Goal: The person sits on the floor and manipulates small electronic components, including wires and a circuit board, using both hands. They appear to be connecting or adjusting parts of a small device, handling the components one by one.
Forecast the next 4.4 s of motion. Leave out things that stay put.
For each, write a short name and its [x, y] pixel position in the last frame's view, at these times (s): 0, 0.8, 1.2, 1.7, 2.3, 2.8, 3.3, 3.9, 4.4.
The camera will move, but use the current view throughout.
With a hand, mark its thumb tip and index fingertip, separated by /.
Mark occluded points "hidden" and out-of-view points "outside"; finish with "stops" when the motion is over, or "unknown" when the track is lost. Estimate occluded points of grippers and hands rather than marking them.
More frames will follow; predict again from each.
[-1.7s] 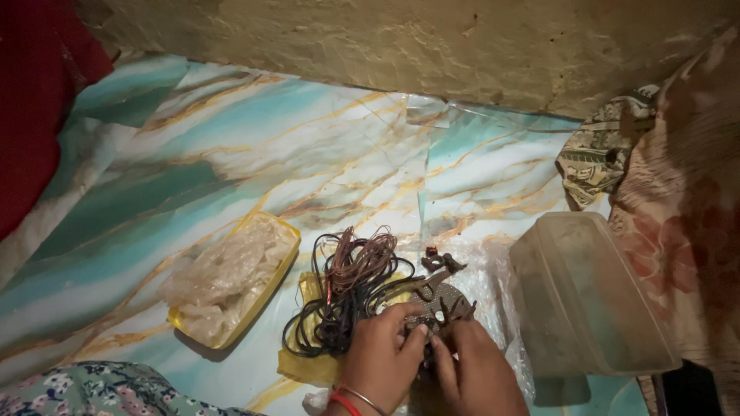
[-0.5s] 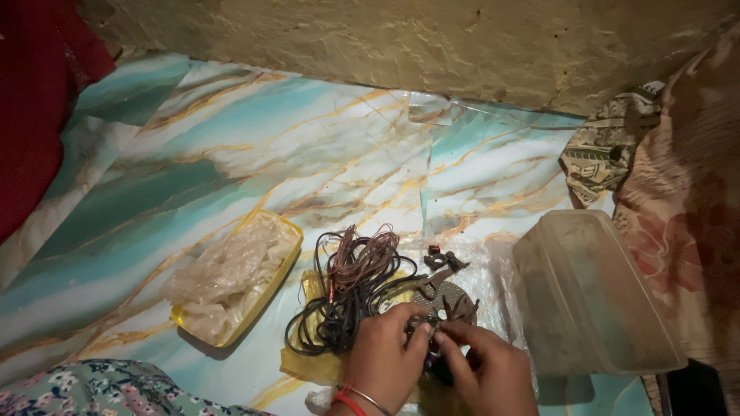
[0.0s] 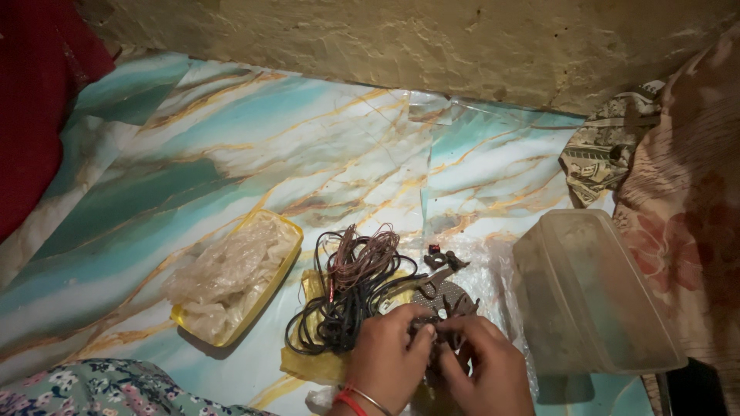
right hand: [443, 348]/[445, 326] [437, 348]/[450, 311] [440, 344]/[451, 305] [443, 342]/[447, 321] [437, 343]/[448, 311] [443, 340]/[440, 318] [442, 346]/[444, 306] [443, 342]/[440, 319] [438, 344]/[454, 303]

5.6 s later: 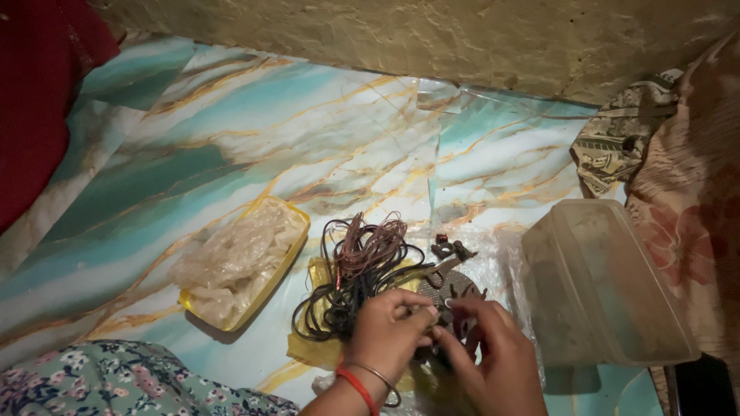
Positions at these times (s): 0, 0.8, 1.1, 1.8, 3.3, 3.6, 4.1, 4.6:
small metal ring fitting: [438, 315] [438, 318] [439, 317] [444, 322] [435, 320] [436, 326] [436, 340] [430, 367]
left hand: [432, 311]/[432, 306] [430, 311]/[433, 311] [431, 312]/[432, 307] [437, 312]/[441, 309] [428, 315]/[434, 312] [427, 327]/[431, 317] [421, 343]/[425, 324] [414, 367]/[421, 347]
right hand: [442, 332]/[453, 305] [442, 333]/[443, 309] [447, 329]/[448, 293] [462, 337]/[454, 316] [447, 326]/[448, 308] [444, 338]/[452, 312] [458, 354]/[454, 333] [450, 384]/[452, 367]

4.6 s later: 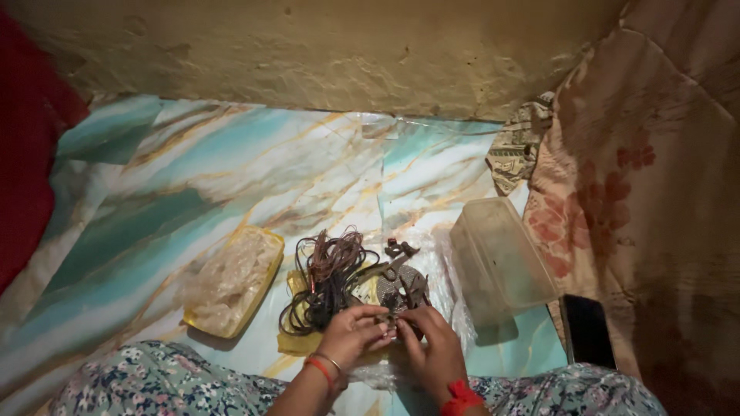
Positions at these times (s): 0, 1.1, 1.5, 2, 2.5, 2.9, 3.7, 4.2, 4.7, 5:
small metal ring fitting: [391, 321] [375, 301] [375, 289] [368, 282] [373, 281] [375, 280] [379, 287] [382, 285] stops
black power adapter: [408, 325] [408, 325] [408, 325] [405, 305] [401, 285] [382, 269] stops
left hand: [381, 325]/[385, 313] [370, 300]/[371, 291] [370, 289]/[372, 281] [365, 283]/[364, 275] [365, 281]/[364, 274] [365, 279]/[366, 272] [374, 285]/[377, 274] [374, 281]/[371, 275] stops
right hand: [403, 326]/[403, 315] [455, 296]/[443, 293] [417, 304]/[415, 302] [411, 323]/[410, 298] [411, 290]/[404, 299] [411, 318]/[406, 302] [428, 288]/[422, 288] [419, 293]/[414, 297] [422, 323]/[419, 318] [423, 333]/[418, 325]

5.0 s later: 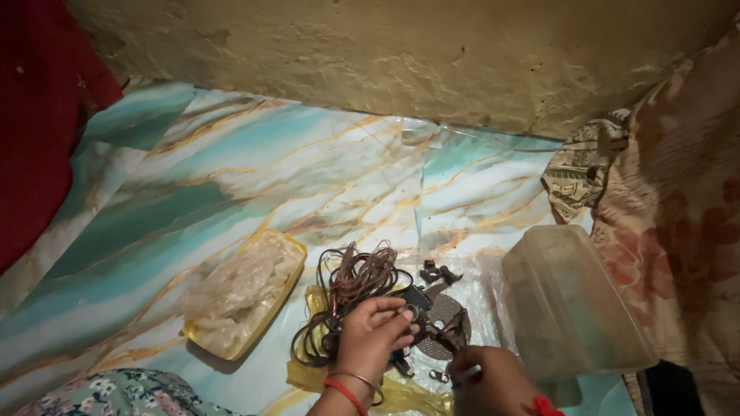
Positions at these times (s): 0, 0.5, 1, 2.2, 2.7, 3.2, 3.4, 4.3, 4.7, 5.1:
small metal ring fitting: [414, 314] [422, 322] [430, 323] [425, 332] [437, 334] [440, 339] [441, 342] [430, 337] [430, 332] [425, 330]
small metal bolt: [466, 373] [442, 334] [437, 336] hidden hidden hidden hidden hidden hidden hidden
left hand: [407, 314]/[403, 304] [416, 321]/[417, 307] [422, 324]/[425, 310] [417, 321]/[418, 328] [431, 331]/[430, 334] [436, 330]/[438, 365] [436, 335]/[440, 360] [425, 327]/[429, 346] [425, 319]/[418, 351] [420, 316]/[415, 349]
right hand: [463, 384]/[456, 373] [458, 334]/[453, 347] [444, 330]/[434, 349] [439, 337]/[441, 355] [451, 324]/[451, 356] [453, 325]/[449, 357] [454, 330]/[448, 350] [445, 337]/[450, 352] [446, 327]/[437, 358] [439, 332]/[431, 347]

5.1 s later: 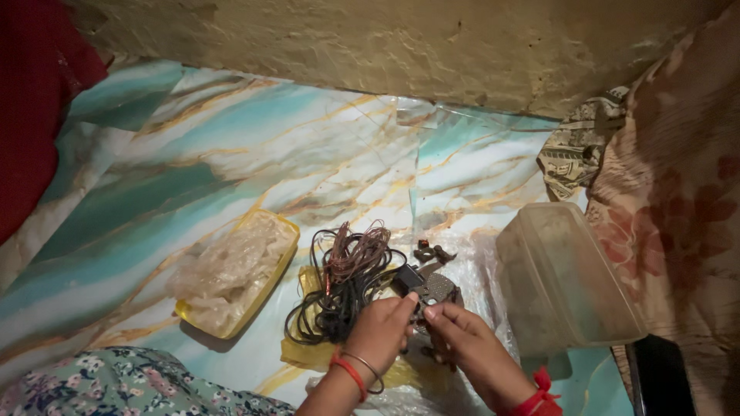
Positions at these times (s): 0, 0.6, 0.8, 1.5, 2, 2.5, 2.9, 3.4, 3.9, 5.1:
left hand: [414, 296]/[408, 329] [415, 302]/[410, 334] [414, 298]/[410, 330] [414, 298]/[411, 331] [416, 300]/[411, 331] [414, 298]/[413, 326] [416, 300]/[412, 332] [417, 300]/[413, 330] [417, 298]/[415, 329] [416, 309]/[406, 301]
right hand: [432, 312]/[424, 327] [437, 317]/[430, 314] [443, 305]/[438, 315] [453, 316]/[449, 310] [437, 310]/[437, 313] [445, 314]/[440, 306] [448, 317]/[444, 307] [439, 300]/[433, 308] [438, 308]/[435, 302] [448, 313]/[440, 299]

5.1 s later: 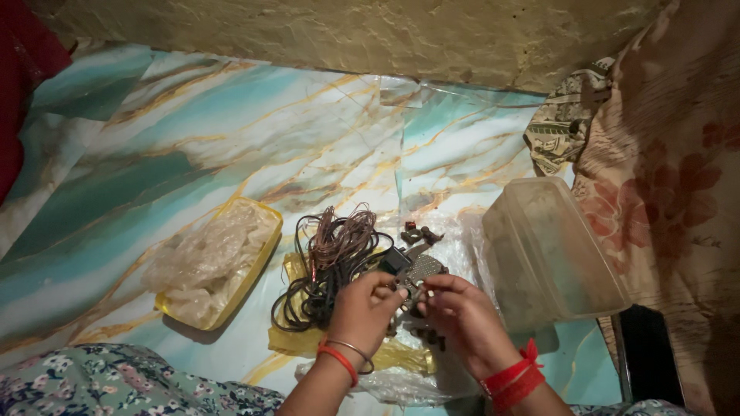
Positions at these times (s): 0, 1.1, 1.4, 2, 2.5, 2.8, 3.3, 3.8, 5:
small metal ring fitting: [408, 294] [389, 285] [407, 308] hidden hidden hidden [411, 361] stops
small metal bolt: [421, 296] [413, 329] [443, 330] [442, 329] [441, 331] [441, 331] hidden hidden hidden
blue and black electronic component: hidden hidden hidden [373, 312] [373, 312] [373, 312] [365, 303] [347, 281] hidden
bunch of dark metal pieces: hidden [436, 291] [436, 291] [436, 291] [436, 291] [436, 291] [440, 293] [447, 284] [453, 271]
left hand: [403, 295]/[394, 287] [386, 279]/[377, 272] [411, 314]/[404, 302] [418, 359]/[415, 349] [413, 353]/[412, 348] [401, 352]/[409, 344] [391, 343]/[398, 325] [382, 329]/[381, 314] [415, 299]/[421, 286]
right hand: [436, 298]/[427, 284] [418, 325]/[421, 336] [454, 336]/[459, 336] [466, 333]/[458, 323] [458, 324]/[455, 313] [458, 321]/[448, 309] [450, 315]/[452, 290] [458, 307]/[467, 296] [492, 251]/[487, 280]

